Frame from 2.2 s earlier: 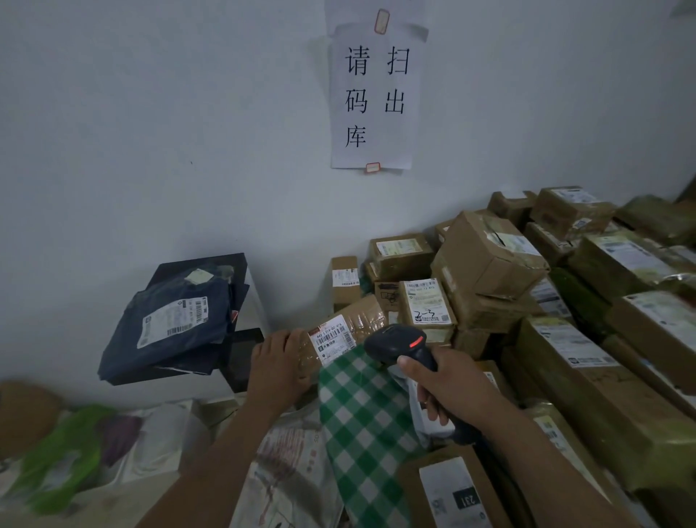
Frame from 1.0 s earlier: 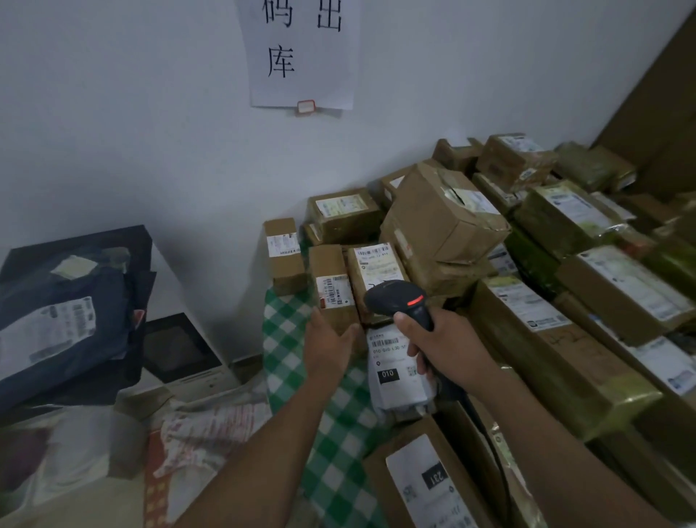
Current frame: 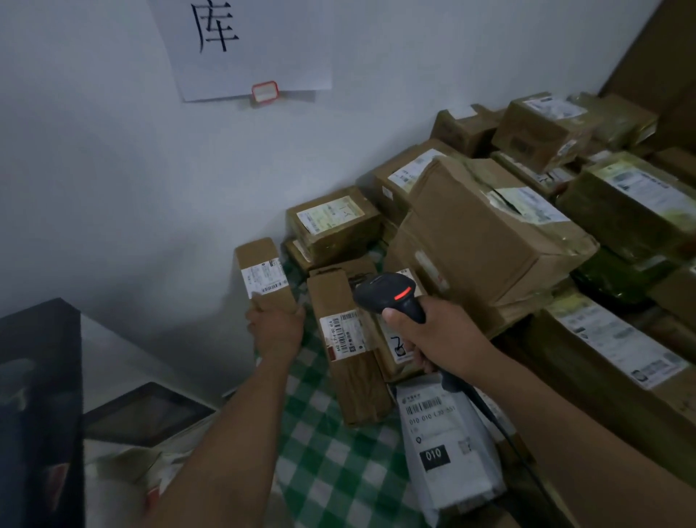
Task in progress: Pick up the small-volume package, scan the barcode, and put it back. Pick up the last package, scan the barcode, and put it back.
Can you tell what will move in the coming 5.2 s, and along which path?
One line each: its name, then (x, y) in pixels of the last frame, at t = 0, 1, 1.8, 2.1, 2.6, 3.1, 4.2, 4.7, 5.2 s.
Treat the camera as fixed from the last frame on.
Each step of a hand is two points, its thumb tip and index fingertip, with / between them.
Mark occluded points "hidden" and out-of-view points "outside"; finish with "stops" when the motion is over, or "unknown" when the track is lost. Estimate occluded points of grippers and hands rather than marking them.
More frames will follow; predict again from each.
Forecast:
black handheld barcode scanner: (397, 302) outside outside outside outside outside outside outside hidden
narrow brown box with white label: (265, 279) (435, 335) (293, 450) (256, 469) (254, 428) (308, 458) (344, 454) (331, 443) (331, 443)
left hand: (305, 305)/(253, 297) (550, 502)/(402, 423) outside outside outside outside outside outside outside
right hand: (383, 309)/(404, 329) (684, 470)/(639, 481) outside outside outside outside outside unknown

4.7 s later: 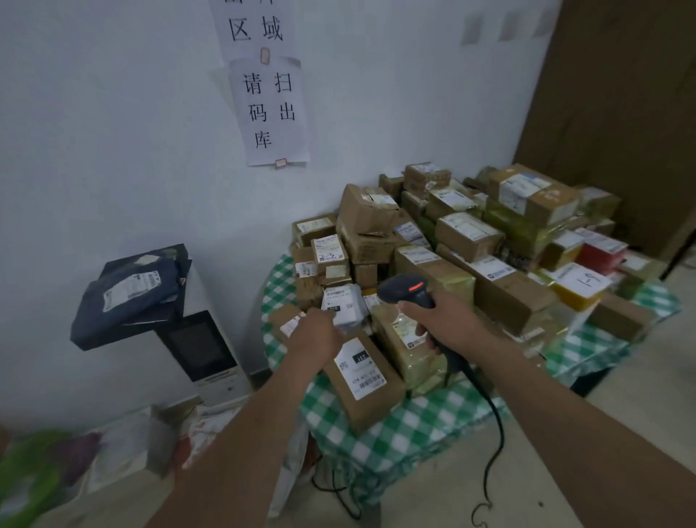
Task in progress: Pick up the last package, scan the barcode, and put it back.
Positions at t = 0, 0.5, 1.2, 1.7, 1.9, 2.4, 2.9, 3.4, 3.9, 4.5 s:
black handheld barcode scanner: (413, 296) (402, 244) (327, 204) (329, 220) (327, 220) (328, 208) (328, 185) (317, 196) (309, 206) (313, 207)
small taped box with yellow label: (315, 229) (315, 229) (315, 229) (317, 225) (318, 226) (308, 214) (307, 191) (271, 204) (262, 208) (265, 247)
left hand: (339, 328)/(336, 331) (325, 321)/(322, 319) (295, 238)/(294, 238) (313, 235)/(303, 218) (317, 238)/(303, 217) (308, 232)/(291, 206) (302, 205)/(274, 188) (270, 213)/(260, 211) (262, 217)/(246, 215) (261, 251)/(258, 255)
right hand: (400, 302)/(411, 311) (387, 249)/(399, 272) (322, 210)/(327, 219) (322, 224)/(328, 232) (322, 223)/(327, 232) (322, 208)/(325, 217) (320, 175)/(320, 191) (310, 198)/(314, 208) (304, 205)/(314, 223) (306, 207)/(315, 226)

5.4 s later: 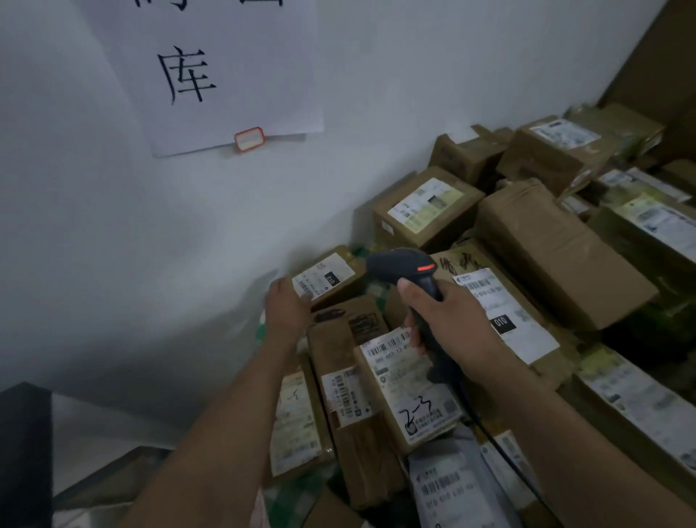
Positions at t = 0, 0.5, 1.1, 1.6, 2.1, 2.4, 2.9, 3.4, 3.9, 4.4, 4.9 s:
black handheld barcode scanner: (414, 279) (393, 280) (452, 315) (478, 410) (465, 495) (445, 509) (442, 430) (475, 448) outside hidden outside
small box with white 010 label: (326, 279) (328, 271) (358, 275) (328, 320) (227, 328) (227, 325) (294, 372) (290, 359) (254, 321) stops
left hand: (307, 297)/(297, 290) (335, 294)/(299, 267) (372, 338)/(320, 293) (353, 440)/(311, 391) (265, 450)/(213, 422) (258, 454)/(210, 425) (287, 459)/(267, 426) (299, 439)/(276, 405) outside outside outside
right hand: (402, 281)/(407, 313) (382, 279)/(392, 306) (442, 313)/(421, 301) (453, 425)/(446, 415) (443, 519)/outside outside (423, 451)/(428, 449) (453, 458)/(475, 489) outside unknown

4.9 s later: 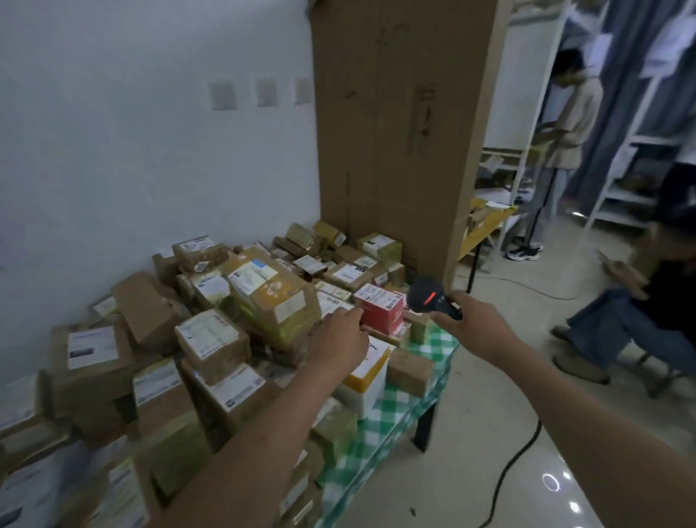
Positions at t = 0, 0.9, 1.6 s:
black handheld barcode scanner: (433, 300) (457, 260) (414, 281)
left hand: (363, 326)/(361, 309) (435, 291)/(421, 286) (417, 305)/(391, 285)
right hand: (430, 312)/(444, 306) (459, 266)/(462, 268) (416, 283)/(419, 284)

